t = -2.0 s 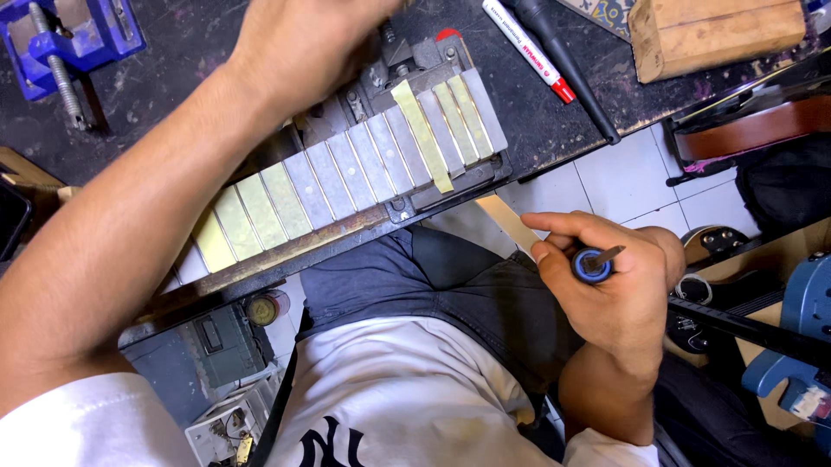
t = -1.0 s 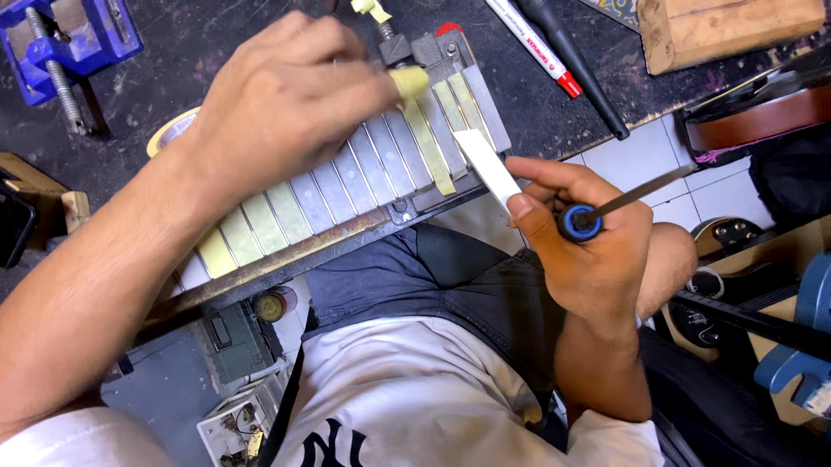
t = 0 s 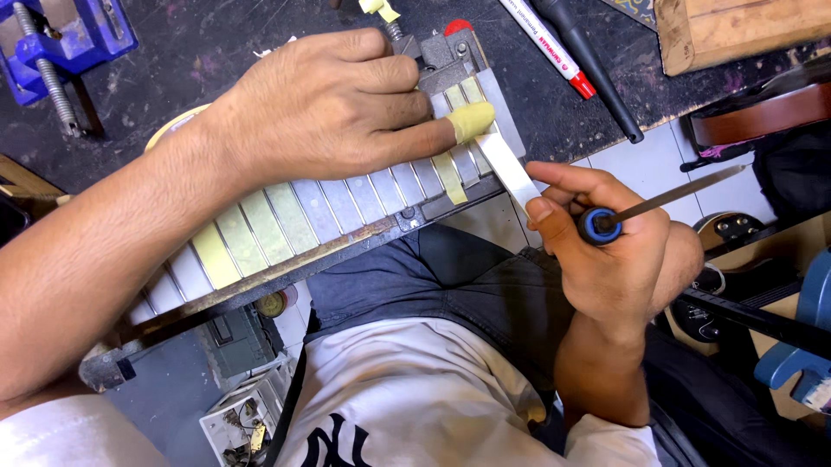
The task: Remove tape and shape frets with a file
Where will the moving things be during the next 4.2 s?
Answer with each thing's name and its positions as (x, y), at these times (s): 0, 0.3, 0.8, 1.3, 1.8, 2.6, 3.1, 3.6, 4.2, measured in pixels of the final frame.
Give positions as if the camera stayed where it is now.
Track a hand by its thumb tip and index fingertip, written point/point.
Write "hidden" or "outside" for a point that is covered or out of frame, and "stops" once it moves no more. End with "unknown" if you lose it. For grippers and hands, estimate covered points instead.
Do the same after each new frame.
metal file with blue and black handle: (626, 214) (590, 208) (500, 169) (459, 171) (504, 192) (593, 193) (599, 198) (551, 185) (549, 182)
silver utility knife blade: (508, 167) (481, 164) (440, 136) (428, 132) (448, 159) (489, 155) (482, 157) (451, 156) (449, 161)
left hand: (440, 111)/(471, 117) (391, 65)/(404, 80) (397, 80)/(385, 9) (410, 89)/(386, 7) (408, 86)/(381, 9) (412, 99)/(439, 85) (412, 101)/(420, 73) (413, 116)/(413, 66) (388, 153)/(402, 129)
right hand: (533, 202)/(536, 168) (510, 194)/(515, 162) (469, 161)/(457, 142) (468, 168)/(443, 136) (478, 195)/(458, 166) (516, 185)/(511, 154) (511, 186)/(511, 155) (478, 182)/(473, 152) (474, 191)/(470, 156)

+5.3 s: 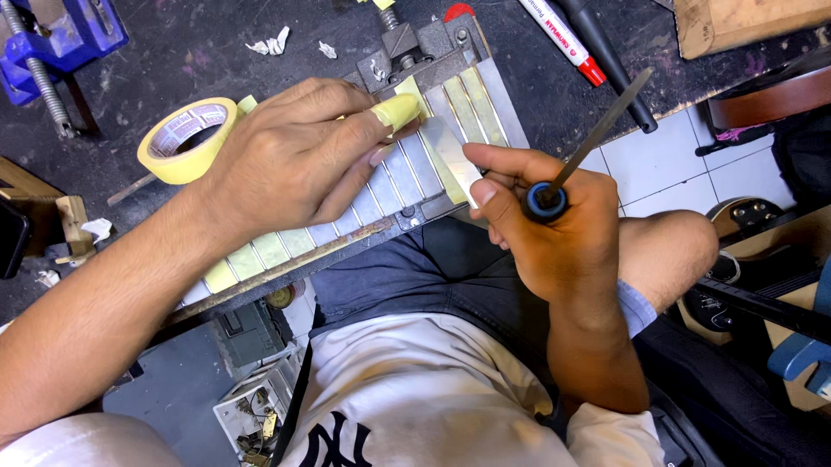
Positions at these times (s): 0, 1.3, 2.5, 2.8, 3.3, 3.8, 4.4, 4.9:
metal file with blue and black handle: (565, 174) (569, 173) (620, 197) (637, 207) (663, 213) (687, 230) (702, 237) (703, 250)
silver utility knife blade: (452, 156) (451, 155) (481, 148) (497, 158) (523, 165) (549, 178) (569, 187) (568, 201)
left hand: (383, 139)/(386, 129) (374, 138)/(401, 115) (414, 123)/(397, 78) (419, 89)/(404, 56) outside/(274, 4) (363, 48)/outside (453, 193)/(471, 45) (450, 214)/(442, 31)
right hand: (481, 186)/(470, 150) (480, 183)/(474, 150) (518, 176)/(522, 131) (534, 183)/(536, 144) (558, 188)/(560, 148) (574, 196)/(577, 163) (591, 198)/(597, 169) (591, 209)/(596, 178)

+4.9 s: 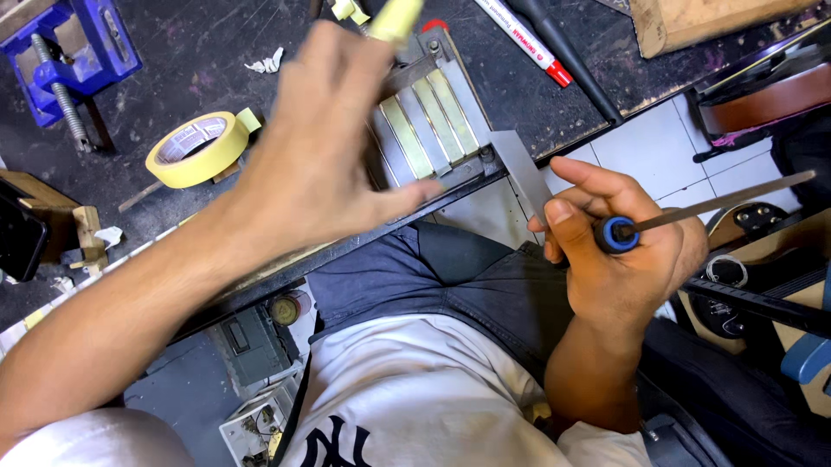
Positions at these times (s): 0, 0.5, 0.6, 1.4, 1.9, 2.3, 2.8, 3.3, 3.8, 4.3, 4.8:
metal file with blue and black handle: (660, 221) (466, 278) (443, 273) (405, 272) (459, 274) (536, 255) (528, 229) (461, 234) (459, 249) (442, 219) (445, 211)
silver utility knife blade: (522, 173) (387, 246) (376, 238) (344, 236) (357, 235) stops
left hand: (428, 202)/(406, 32) (361, 122)/(315, 68) (352, 120)/(309, 81) (276, 74)/(300, 47) (447, 171)/(401, 36) (459, 182)/(433, 33) (344, 181)/(319, 134) (376, 215)/(369, 196) (366, 206)/(414, 173) (353, 205)/(405, 169) (372, 211)/(381, 203)
right hand: (557, 190)/(559, 161) (422, 267)/(417, 257) (404, 261)/(402, 249) (375, 265)/(370, 247) (430, 265)/(426, 247) (504, 312)/(533, 252) (523, 298)/(549, 225) (485, 298)/(484, 238) (479, 299)/(473, 253) (465, 280)/(459, 232) (470, 267)/(471, 214)

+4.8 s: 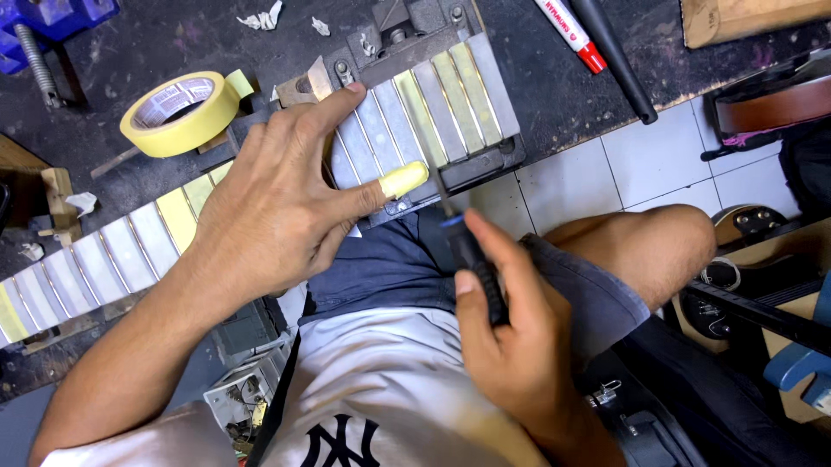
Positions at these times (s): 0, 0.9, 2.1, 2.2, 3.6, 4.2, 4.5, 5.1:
metal file with blue and black handle: (449, 213) (429, 177) (453, 223) (429, 185) (423, 163) (427, 161) (452, 237) (440, 199)
left hand: (368, 205)/(378, 197) (350, 201)/(396, 163) (356, 200)/(390, 172) (356, 200)/(391, 160) (372, 202)/(390, 149) (371, 203)/(385, 150) (375, 215)/(396, 168) (378, 214)/(384, 191)
right hand: (473, 278)/(479, 218) (453, 257)/(443, 193) (487, 300)/(482, 240) (465, 270)/(454, 202) (454, 245)/(435, 180) (459, 247)/(443, 174) (464, 295)/(476, 235) (455, 275)/(467, 208)

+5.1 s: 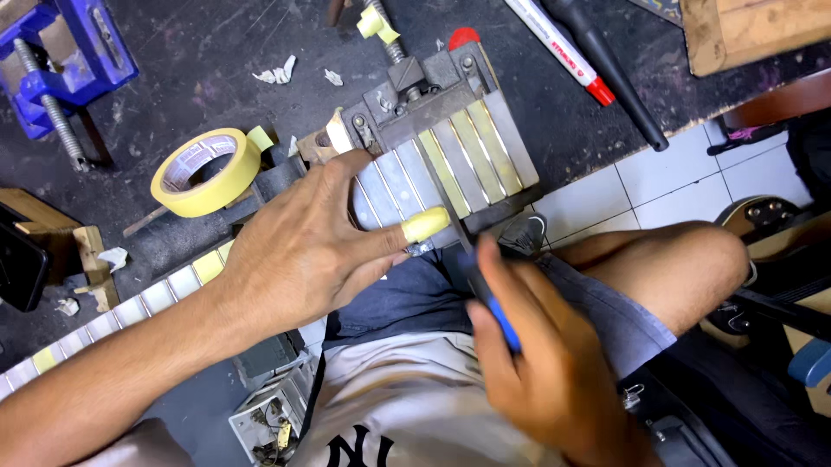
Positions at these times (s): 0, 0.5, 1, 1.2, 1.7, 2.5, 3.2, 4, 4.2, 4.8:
metal file with blue and black handle: (465, 244) (466, 240) (490, 303) (469, 267) (468, 253) (462, 247) (495, 314) (489, 301) (461, 243) (444, 204)
left hand: (405, 259)/(408, 235) (402, 263)/(403, 244) (396, 264)/(403, 240) (404, 262)/(387, 251) (397, 257)/(407, 240) (392, 260)/(398, 247) (397, 256)/(392, 245) (400, 249)/(404, 234) (402, 252)/(411, 234) (401, 253)/(398, 231)
right hand: (484, 316)/(492, 252) (486, 308)/(492, 247) (505, 370)/(510, 309) (492, 340)/(499, 281) (490, 320)/(494, 260) (486, 319)/(479, 275) (511, 360)/(511, 318) (493, 352)/(489, 311) (481, 309)/(476, 269) (467, 286)/(463, 231)

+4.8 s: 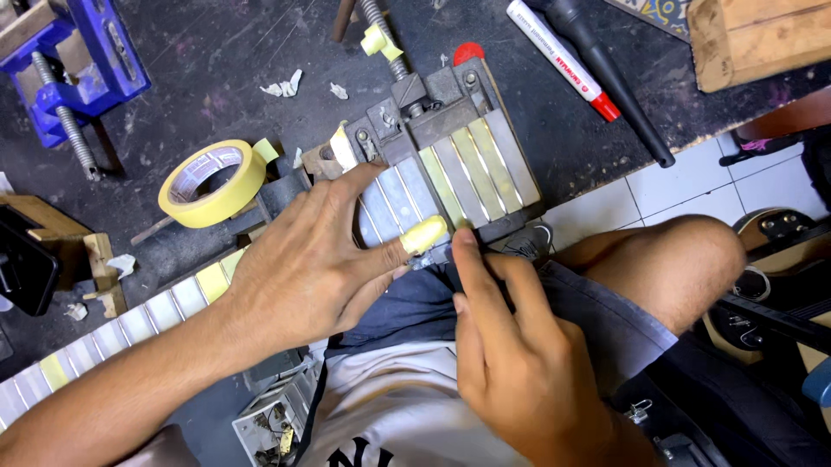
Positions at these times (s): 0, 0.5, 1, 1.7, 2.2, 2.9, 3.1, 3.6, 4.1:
metal file with blue and black handle: (447, 221) (460, 243) (461, 242) (489, 321) (492, 332) (451, 246) (476, 299) (457, 258) (462, 280)
left hand: (404, 267)/(401, 245) (398, 272)/(403, 262) (398, 269)/(406, 254) (401, 271)/(414, 244) (399, 268)/(399, 250) (403, 265)/(414, 232) (401, 262)/(407, 238) (408, 267)/(406, 230) (403, 265)/(411, 220)
right hand: (469, 303)/(465, 247) (483, 321)/(483, 257) (477, 317)/(480, 250) (508, 372)/(501, 340) (507, 388)/(505, 337) (479, 324)/(464, 272) (493, 367)/(493, 314) (478, 336)/(472, 285) (480, 352)/(473, 297)

